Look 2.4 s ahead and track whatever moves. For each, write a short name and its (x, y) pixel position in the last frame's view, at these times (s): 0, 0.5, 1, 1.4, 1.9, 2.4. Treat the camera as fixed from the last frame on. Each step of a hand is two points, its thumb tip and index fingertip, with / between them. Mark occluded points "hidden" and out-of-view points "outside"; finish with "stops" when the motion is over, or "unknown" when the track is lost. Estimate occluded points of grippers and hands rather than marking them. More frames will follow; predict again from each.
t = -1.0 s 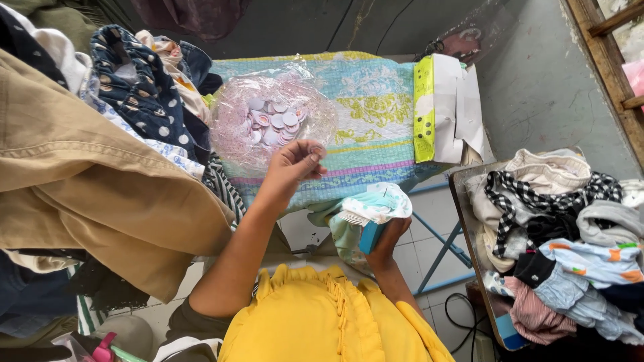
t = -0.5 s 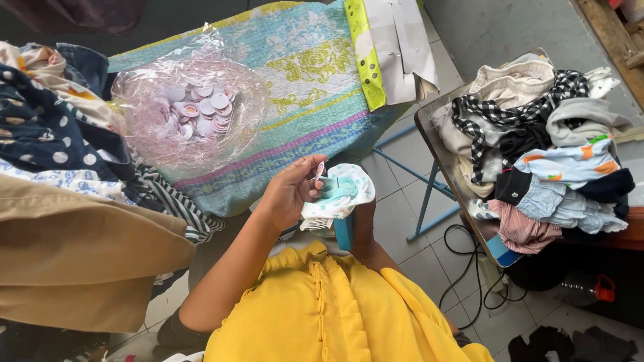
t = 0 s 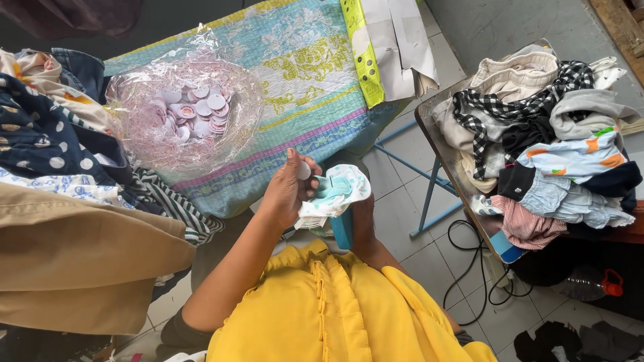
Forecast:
small round white tag: (303, 171) (312, 165) (321, 172) (321, 172) hidden hidden
white and mint green garment: (334, 196) (331, 194) (329, 193) (329, 194) (325, 184) (322, 176)
blue tagging gun: (342, 227) (343, 225) (345, 219) (345, 219) (352, 201) (349, 197)
left hand: (291, 149)/(315, 164) (313, 161)/(315, 158) (323, 170)/(319, 166) (324, 170)/(320, 165) (315, 171)/(324, 168) (316, 187)/(316, 169)
right hand: (337, 201)/(350, 191) (331, 203)/(341, 192) (331, 208)/(338, 195) (331, 208)/(338, 195) (331, 216)/(332, 201) (325, 212)/(320, 205)

